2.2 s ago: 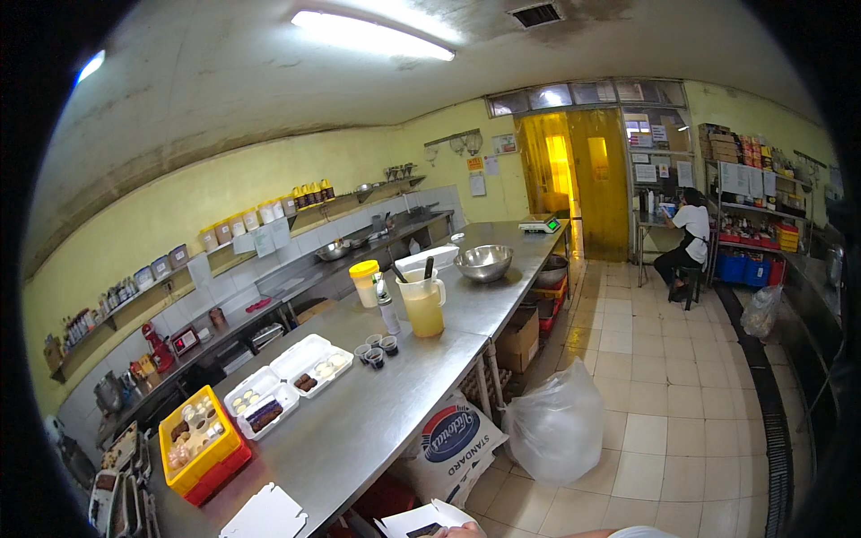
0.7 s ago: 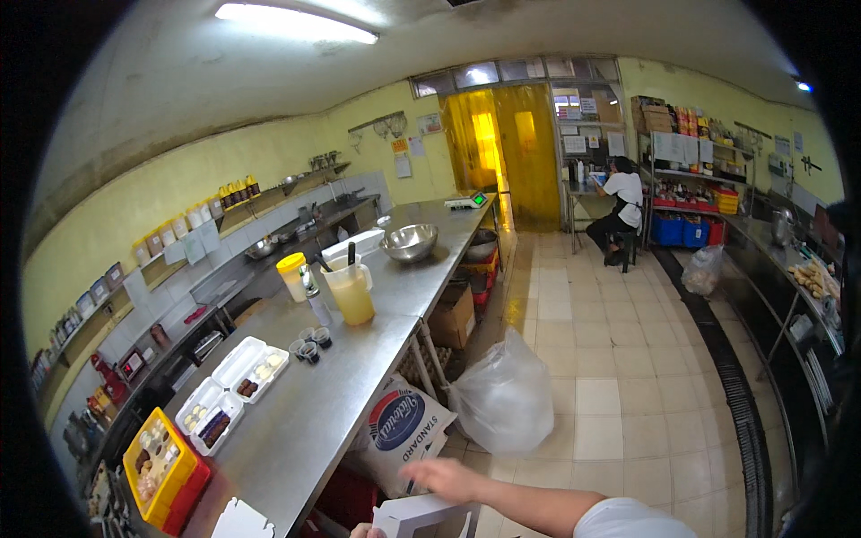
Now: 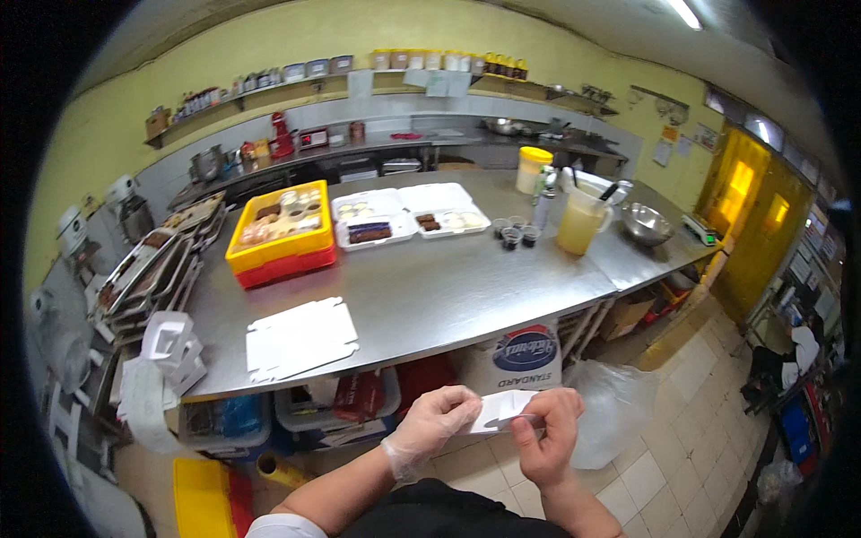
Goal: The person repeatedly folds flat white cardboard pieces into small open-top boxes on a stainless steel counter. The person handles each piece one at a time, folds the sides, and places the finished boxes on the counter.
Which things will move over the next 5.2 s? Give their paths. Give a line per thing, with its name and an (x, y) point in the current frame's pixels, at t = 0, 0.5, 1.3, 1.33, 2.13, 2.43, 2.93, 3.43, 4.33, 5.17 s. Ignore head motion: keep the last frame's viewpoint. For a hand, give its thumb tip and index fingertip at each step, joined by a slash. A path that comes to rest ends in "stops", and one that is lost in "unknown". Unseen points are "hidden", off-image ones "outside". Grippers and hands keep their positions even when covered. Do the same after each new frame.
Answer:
white cardboard box lid with window: (503, 409) (459, 382) (327, 330) (319, 332) (205, 329) (179, 325) (203, 319) (157, 319) (160, 337) (160, 337)
white cardboard box blank: hidden hidden hidden hidden hidden hidden hidden (274, 333) (287, 296) (259, 309)
left hand: (480, 403)/(482, 415) (455, 408)/(452, 410) (365, 365)/(361, 353) (353, 360)/(348, 346) (222, 344)/(212, 326) (189, 342)/(178, 322) (230, 366)/(225, 330) (178, 343)/(172, 333) (191, 356)/(172, 339) (228, 327)/(237, 323)
right hand: (506, 420)/(523, 417) (485, 414)/(497, 411) (380, 370)/(379, 354) (373, 367)/(371, 352) (238, 340)/(240, 339) (203, 338)/(206, 338) (232, 353)/(222, 352) (282, 355)/(277, 341) (320, 309)/(319, 305) (286, 314)/(288, 311)

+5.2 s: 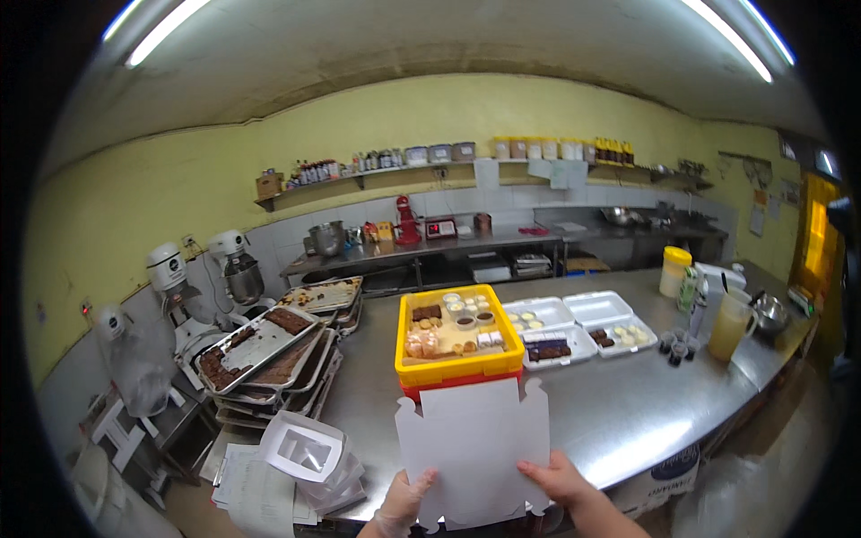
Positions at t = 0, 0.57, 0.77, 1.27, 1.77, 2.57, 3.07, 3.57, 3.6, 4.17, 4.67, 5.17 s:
white cardboard box blank: (474, 451) (491, 472) (501, 492) (506, 477) (606, 505) (684, 535) (686, 518) (661, 507) (662, 510) (670, 482) (678, 504) (664, 521)
left hand: (433, 469)/(436, 460) (457, 508)/(447, 476) (456, 503)/(461, 492) (457, 479)/(442, 463) outside/(611, 532) outside outside (657, 536)/outside (658, 537)/outside (672, 527)/(674, 520) (681, 528)/(674, 506) outside/(676, 530)
right hand: (517, 461)/(509, 453) (528, 505)/(515, 486) (547, 476)/(564, 449) (544, 478)/(542, 466) (610, 520)/(620, 513) outside outside/(673, 537) outside/(669, 535) outside/(668, 537) (686, 520)/(693, 513) (688, 531)/(693, 522) outside/(682, 535)

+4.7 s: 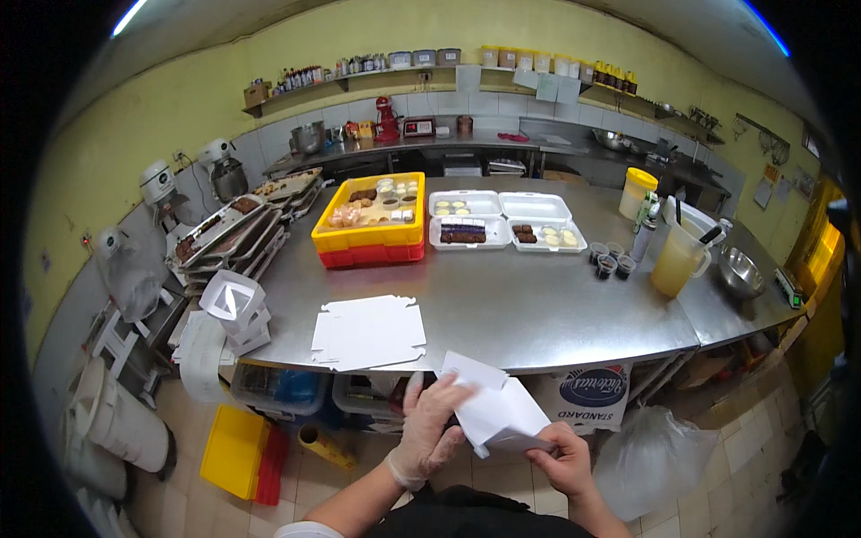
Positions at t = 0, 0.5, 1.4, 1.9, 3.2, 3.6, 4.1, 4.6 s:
white cardboard box blank: (492, 405) (477, 420) (472, 408) (512, 426) (498, 421) (516, 427) (482, 415) (459, 416)
left hand: (468, 430)/(469, 398) (487, 490)/(490, 440) (453, 442)/(455, 393) (459, 429)/(467, 425) (497, 443)/(491, 445) (503, 447)/(501, 448) (495, 453)/(493, 449) (485, 448)/(496, 428)
right hand: (521, 455)/(531, 448) (504, 467)/(509, 456) (492, 446)/(487, 445) (577, 406)/(563, 401) (526, 444)/(535, 445) (535, 441)/(544, 440) (507, 459)/(513, 455) (494, 461)/(503, 444)

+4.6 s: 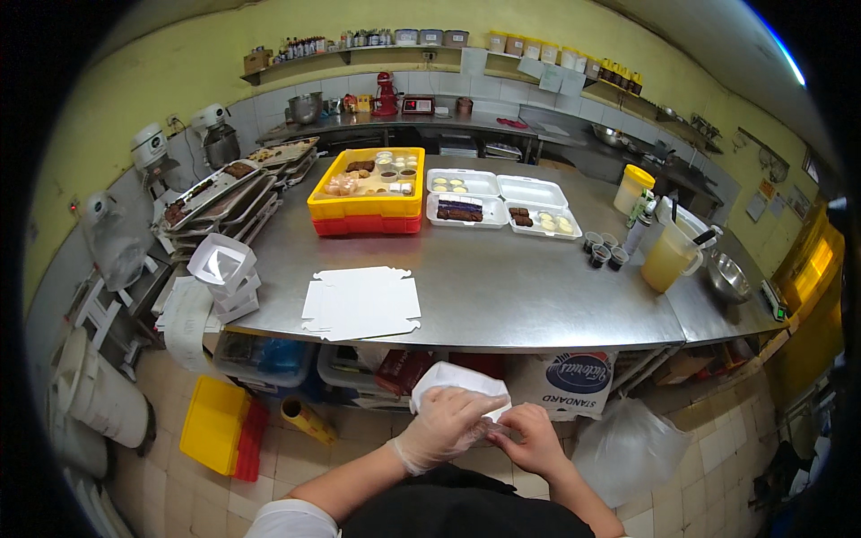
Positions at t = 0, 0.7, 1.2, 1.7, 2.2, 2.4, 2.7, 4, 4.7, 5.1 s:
white cardboard box blank: (459, 389) (463, 399) (468, 387) (457, 343) (414, 283) (394, 266) (379, 254) (477, 292) stops
white cardboard box blank: (361, 301) (361, 301) (361, 301) (361, 301) (361, 301) (361, 301) (361, 301) (366, 304) (388, 218) (363, 234)
left hand: (486, 422)/(498, 402) (484, 433)/(488, 413) (485, 435)/(502, 417) (464, 401)/(483, 374) (404, 303)/(406, 271) (380, 288)/(390, 260) (369, 293)/(387, 266) (340, 277)/(336, 268) (334, 230)/(342, 234) (329, 230)/(340, 232)
right hand: (491, 437)/(500, 420) (495, 436)/(495, 436) (499, 429)/(498, 427) (476, 390)/(478, 384) (416, 302)/(419, 304) (394, 283)/(396, 286) (377, 289)/(373, 284) (404, 291)/(414, 276) (405, 242)/(411, 234) (380, 243)/(409, 220)

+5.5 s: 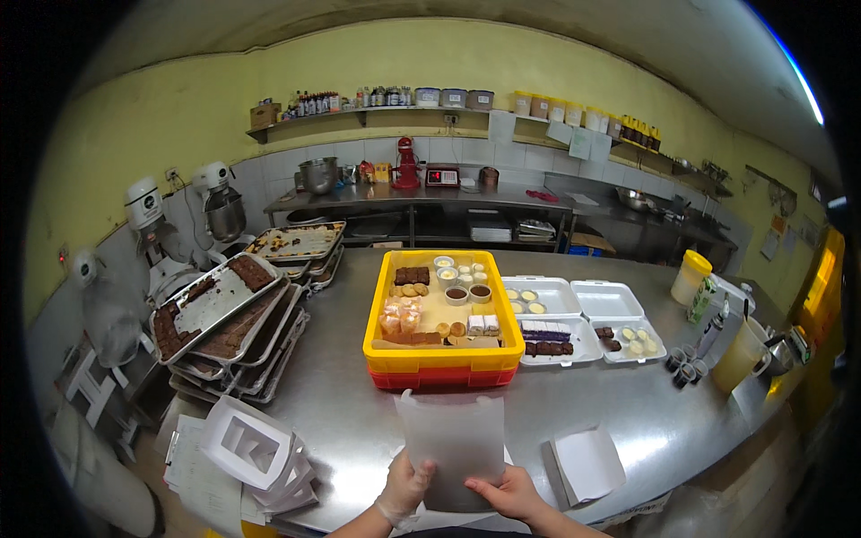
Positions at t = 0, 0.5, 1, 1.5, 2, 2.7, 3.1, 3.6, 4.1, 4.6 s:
white cardboard box blank: (452, 444) (485, 446) (498, 472) (583, 469) (605, 448) (548, 439) (545, 438) (504, 404) (465, 395) (462, 438)
left hand: (433, 460)/(424, 433) (437, 461)/(444, 451) (466, 490)/(440, 458) (589, 517)/(609, 496) (606, 487)/(613, 473) (505, 471)/(507, 471) (516, 454)/(518, 458) (482, 431)/(479, 435) (476, 438)/(475, 440) (437, 440)/(438, 424)
right hand: (469, 485)/(469, 467) (513, 493)/(536, 460) (540, 479)/(550, 459) (611, 449)/(614, 425) (649, 420)/(651, 394) (581, 475)/(589, 475) (573, 438)/(584, 437) (522, 419)/(533, 416) (498, 440)/(507, 428) (509, 448)/(510, 437)

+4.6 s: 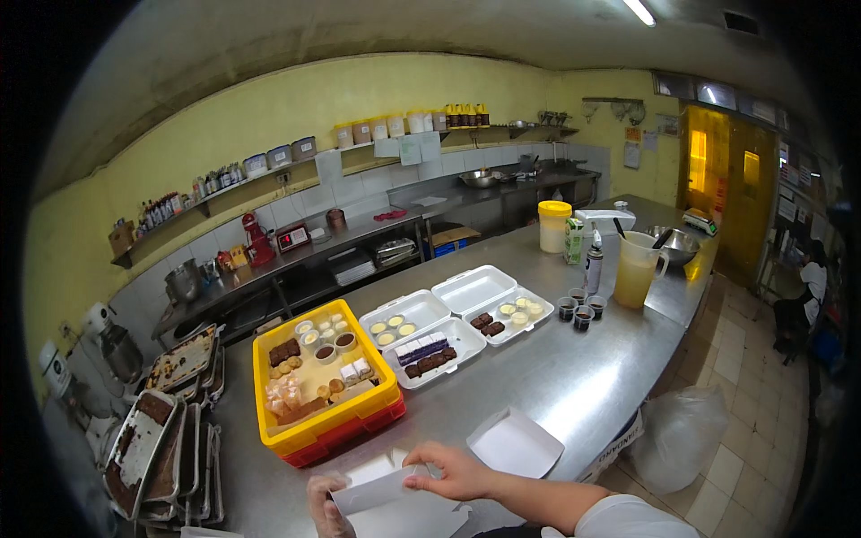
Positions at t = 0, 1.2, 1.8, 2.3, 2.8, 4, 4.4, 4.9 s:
white cardboard box blank: (377, 484) (355, 461) (358, 466) (402, 461) (378, 452) (344, 457) (363, 465) (367, 470)
left hand: (331, 503)/(335, 486) (375, 497)/(365, 468) (280, 509)/(248, 477) (353, 491)/(356, 482) (381, 485)/(375, 484) (386, 488)/(383, 481) (327, 504)/(319, 484) (383, 502)/(372, 489)
right hand: (409, 480)/(409, 470) (393, 490)/(399, 490) (429, 452)/(427, 458) (454, 405)/(439, 410) (387, 454)/(376, 434) (398, 485)/(395, 478) (399, 491)/(397, 481) (399, 496)/(399, 494)

